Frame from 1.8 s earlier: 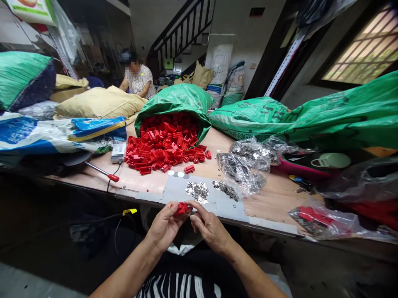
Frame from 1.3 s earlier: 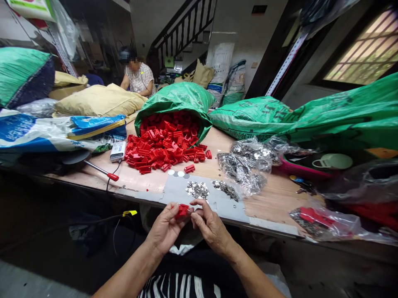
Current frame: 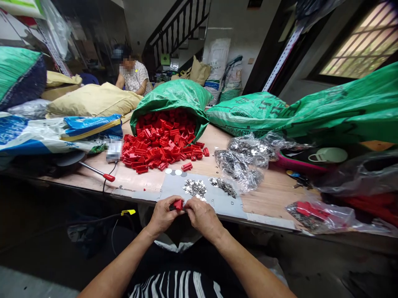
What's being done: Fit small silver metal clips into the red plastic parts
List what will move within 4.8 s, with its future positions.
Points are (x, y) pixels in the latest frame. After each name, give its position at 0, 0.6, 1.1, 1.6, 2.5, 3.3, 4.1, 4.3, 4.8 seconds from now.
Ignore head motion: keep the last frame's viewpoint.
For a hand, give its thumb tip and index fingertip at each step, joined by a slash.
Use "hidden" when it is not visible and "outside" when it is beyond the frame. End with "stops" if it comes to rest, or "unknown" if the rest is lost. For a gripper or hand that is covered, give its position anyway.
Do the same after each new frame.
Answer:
red plastic part: (187, 167) (187, 167) (187, 167) (187, 167) (187, 167) (173, 212) (177, 226) (179, 225) (180, 224)
left hand: (183, 211)/(184, 201) (177, 200)/(179, 201) (177, 201)/(181, 201) (175, 202)/(179, 202) unknown
right hand: (189, 208)/(185, 210) (189, 211)/(184, 201) (188, 209)/(181, 203) (187, 210)/(180, 204) (192, 183)/(190, 175) (175, 213)/(174, 204) (218, 185)/(216, 184) (219, 186)/(217, 186) (224, 192)/(220, 190)

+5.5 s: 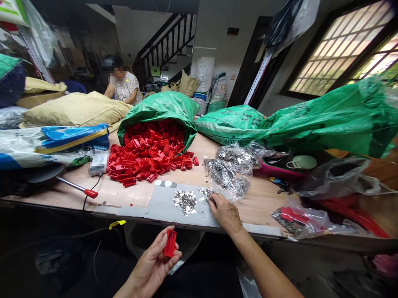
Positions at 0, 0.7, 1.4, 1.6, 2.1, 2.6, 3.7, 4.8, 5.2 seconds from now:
red plastic part: (170, 243) (172, 249) (196, 206) (195, 206) (196, 208) (198, 216) (199, 219) (185, 232) (188, 233)
small silver metal clip: hidden (208, 200) (206, 203) (205, 203) (204, 203) (204, 201) (207, 212) hidden hidden
small silver metal clip: hidden hidden hidden hidden hidden hidden hidden (205, 204) (194, 215)
left hand: (169, 237)/(172, 227) (177, 231)/(178, 233) (206, 204)/(204, 204) (203, 204)/(201, 203) (205, 203)/(203, 203) (205, 202)/(204, 201) (209, 213)/(209, 212) (190, 216)/(191, 217) (194, 214)/(192, 218)
right hand: (212, 200)/(210, 201) (211, 201)/(211, 204) (209, 203)/(208, 207) (208, 204)/(207, 205) (207, 204)/(206, 203) (206, 203)/(206, 202) (211, 214)/(211, 214) (209, 206)/(207, 207) (199, 218)/(195, 219)

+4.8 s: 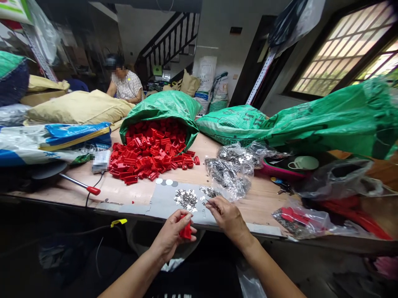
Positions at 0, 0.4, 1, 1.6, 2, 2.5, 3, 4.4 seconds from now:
red plastic part: (185, 230) (189, 231) (190, 234) (184, 225) (182, 228) (181, 231) (181, 230) (179, 244)
small yellow-handled screwdriver: hidden hidden hidden hidden (200, 230) (202, 228) (203, 227) (193, 237)
small silver metal clip: (205, 203) (194, 213) (196, 219) (194, 222) (191, 226) (188, 228) hidden hidden
left hand: (191, 214)/(191, 216) (195, 213)/(192, 216) (193, 218)/(192, 221) (184, 219)/(185, 207) (189, 235)/(183, 220) (188, 239)/(183, 222) (187, 237)/(180, 222) (184, 253)/(182, 236)
right hand: (209, 205)/(207, 206) (200, 217)/(196, 217) (199, 217)/(199, 219) (200, 223)/(198, 224) (195, 230)/(193, 233) (191, 231)/(189, 235) (191, 225)/(194, 228) (186, 246)/(189, 238)

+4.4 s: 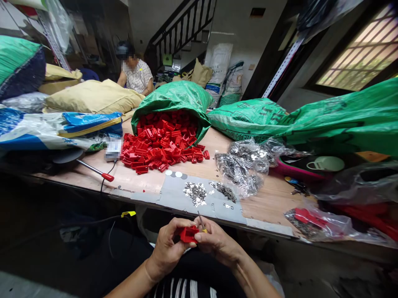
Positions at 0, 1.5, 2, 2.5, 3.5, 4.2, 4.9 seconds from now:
red plastic part: (189, 234) (175, 211) (179, 207) (180, 208) (183, 211) (183, 211) (177, 203)
small yellow-handled screwdriver: (203, 228) (204, 198) (202, 201) (203, 207) (204, 212) (203, 212) (185, 208)
small silver metal clip: hidden (193, 194) (192, 202) (190, 206) (191, 211) hidden hidden
left hand: (194, 243)/(192, 227) (178, 211)/(173, 201) (179, 208)/(177, 196) (183, 212)/(179, 194) (187, 216)/(183, 197) (188, 218)/(184, 202) (180, 208)/(184, 197)
right hand: (197, 236)/(198, 229) (195, 198)/(192, 196) (192, 202)/(191, 204) (194, 207)/(190, 208) (192, 215)/(193, 211) (192, 212)/(192, 209) (190, 209)/(185, 208)

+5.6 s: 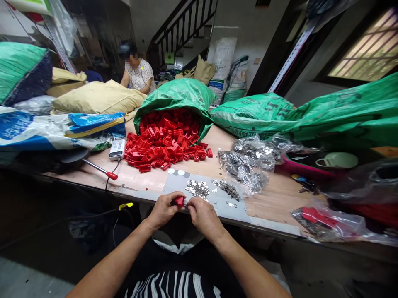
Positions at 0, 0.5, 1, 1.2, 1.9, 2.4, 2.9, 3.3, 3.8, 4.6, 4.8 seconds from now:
red plastic part: (180, 201) (179, 200) (179, 200) (179, 200) (178, 201) (175, 199) (181, 208) (183, 209) (181, 209) (176, 218) (171, 220)
small yellow-handled screwdriver: (188, 205) (187, 204) (187, 205) (187, 205) (193, 202) (199, 200) (198, 202) (197, 203) (195, 204) (196, 221) (194, 209)
left hand: (182, 207)/(186, 198) (183, 207)/(186, 197) (183, 207)/(185, 198) (183, 207)/(185, 198) (182, 208)/(185, 198) (181, 201)/(177, 196) (177, 202)/(183, 201) (179, 203)/(183, 202) (178, 202)/(178, 206) (177, 214)/(173, 220) (176, 218)/(172, 218)
right hand: (191, 206)/(187, 208) (191, 206)/(188, 207) (192, 206)/(188, 208) (192, 206)/(187, 208) (191, 206)/(188, 208) (197, 201)/(191, 199) (188, 214)/(181, 204) (191, 211)/(183, 205) (194, 206)/(189, 202) (185, 217)/(187, 217) (186, 208)/(185, 208)

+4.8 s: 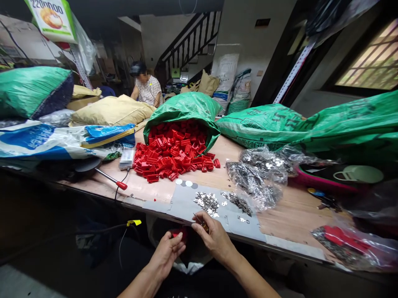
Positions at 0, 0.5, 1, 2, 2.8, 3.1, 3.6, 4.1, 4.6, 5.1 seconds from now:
red plastic part: hidden (173, 177) (171, 182) (185, 241) (199, 236) (200, 232) (197, 232) (198, 235) (199, 238) (198, 239)
small yellow-handled screwdriver: (203, 224) hidden hidden (239, 239) (251, 220) hidden hidden hidden (220, 233) (217, 236)
small silver metal clip: hidden hidden hidden hidden (241, 217) (229, 222) (208, 229) (204, 228) hidden hidden
left hand: (184, 234)/(180, 233) (178, 237)/(175, 232) (180, 236)/(180, 233) (195, 243)/(188, 224) (195, 228)/(202, 224) (197, 226)/(200, 218) (202, 238)/(199, 225) (201, 240)/(201, 228) (203, 244)/(202, 231) (203, 245)/(201, 232)
right hand: (195, 224)/(194, 223) (176, 187)/(175, 175) (169, 187)/(171, 179) (225, 232)/(224, 232) (242, 216)/(242, 217) (232, 221)/(231, 223) (210, 233)/(208, 234) (208, 232)/(203, 236) (208, 232)/(212, 233) (204, 235)/(210, 236)

